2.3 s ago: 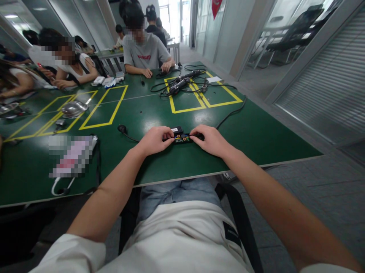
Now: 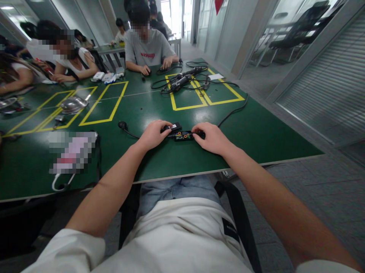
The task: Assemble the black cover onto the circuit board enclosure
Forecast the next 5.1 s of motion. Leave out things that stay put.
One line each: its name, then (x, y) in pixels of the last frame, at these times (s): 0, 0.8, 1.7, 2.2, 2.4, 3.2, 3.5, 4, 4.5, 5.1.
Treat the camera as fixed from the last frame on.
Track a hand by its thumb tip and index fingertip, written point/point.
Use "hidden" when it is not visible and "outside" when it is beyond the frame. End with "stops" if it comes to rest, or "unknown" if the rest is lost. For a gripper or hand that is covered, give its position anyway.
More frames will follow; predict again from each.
black cover with white label: (173, 127) (185, 133) (175, 127) (177, 127) (177, 127) (176, 127) (174, 128) (187, 133) (174, 126) (177, 127)
left hand: (170, 130)/(173, 128) (179, 138)/(184, 134) (170, 131)/(170, 130) (175, 138)/(173, 139) (174, 134)/(172, 135) (172, 131)/(176, 131) (170, 131)/(174, 128) (180, 139)/(186, 136) (171, 130)/(171, 128) (176, 137)/(173, 139)

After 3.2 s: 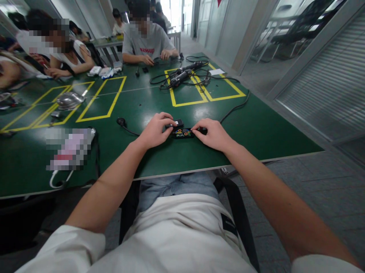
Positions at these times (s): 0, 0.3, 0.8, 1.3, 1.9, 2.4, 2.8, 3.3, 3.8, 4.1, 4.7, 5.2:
black cover with white label: (176, 124) (173, 125) (186, 130) (174, 122) (177, 124) (177, 124) (177, 124) (175, 124) (186, 130) (185, 129) (174, 124) (177, 123)
left hand: (172, 128)/(176, 128) (170, 128)/(173, 125) (179, 136)/(186, 133) (170, 127)/(170, 125) (175, 134)/(172, 135) (175, 133)/(172, 136) (175, 132)/(173, 135) (172, 127)/(176, 125) (180, 133)/(186, 132) (180, 133)/(185, 129) (173, 129)/(172, 129) (176, 132)/(172, 134)

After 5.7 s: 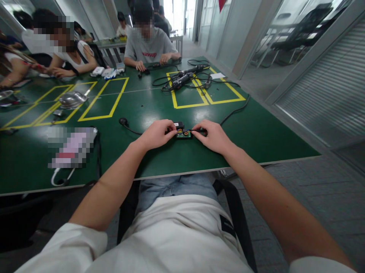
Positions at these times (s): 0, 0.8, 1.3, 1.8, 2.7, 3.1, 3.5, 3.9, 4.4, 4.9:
black cover with white label: (177, 124) (176, 125) (185, 125) (185, 128) (177, 125) (177, 125) (175, 126) (185, 132) (186, 130) (178, 126)
left hand: (174, 133)/(173, 134) (171, 126)/(179, 126) (178, 129)/(184, 124) (179, 131)/(183, 123) (176, 134)/(173, 136) (172, 134)/(173, 138) (172, 129)/(175, 126) (180, 136)/(185, 132) (178, 130)/(182, 126) (174, 136)/(174, 137)

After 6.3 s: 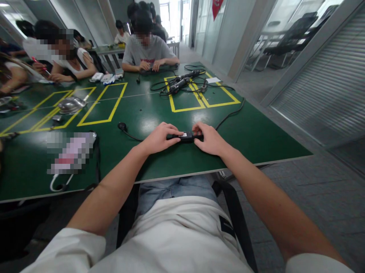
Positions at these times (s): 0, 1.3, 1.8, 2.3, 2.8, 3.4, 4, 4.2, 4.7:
black cover with white label: (185, 135) (176, 130) (177, 129) (176, 130) (185, 136) (176, 130) stops
left hand: (180, 140)/(184, 137) (173, 132)/(171, 134) (174, 138)/(172, 140) (173, 134)/(175, 133) (180, 140)/(184, 135) (173, 133)/(174, 131) (173, 138)/(173, 140) stops

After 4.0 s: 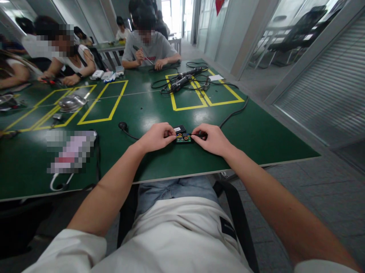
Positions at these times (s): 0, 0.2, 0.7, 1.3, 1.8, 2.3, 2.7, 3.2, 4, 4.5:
black cover with white label: (178, 129) (178, 129) (178, 129) (181, 127) (185, 132) (177, 129) (177, 129) (176, 128) (185, 136) (175, 128)
left hand: (174, 137)/(173, 139) (174, 139)/(174, 140) (174, 139)/(172, 141) (176, 132)/(180, 123) (178, 136)/(182, 130) (175, 140)/(172, 139) (174, 136)/(173, 138) (173, 130)/(178, 128) (181, 144)/(187, 135) (171, 130)/(174, 126)
right hand: (192, 137)/(191, 138) (194, 137)/(193, 139) (194, 138)/(194, 139) (198, 140)/(196, 134) (198, 142)/(196, 135) (190, 138)/(191, 139) (193, 136)/(192, 136) (195, 136)/(193, 138) (197, 135)/(193, 135) (193, 137)/(194, 138)

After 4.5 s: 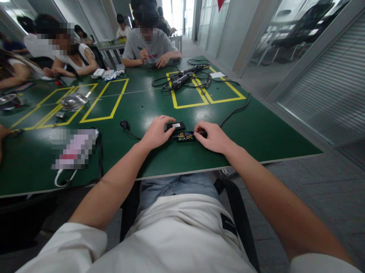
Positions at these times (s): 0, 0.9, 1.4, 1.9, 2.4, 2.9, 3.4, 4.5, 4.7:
black cover with white label: (176, 126) (180, 126) (180, 126) (176, 126) (187, 133) (183, 126) (179, 126) (177, 127) (179, 123)
left hand: (172, 128)/(175, 124) (174, 136)/(175, 138) (175, 135)/(175, 138) (173, 130)/(177, 126) (180, 138)/(186, 134) (177, 130)/(179, 124) (176, 136)/(175, 137) (174, 130)/(178, 125) (176, 127)/(179, 121)

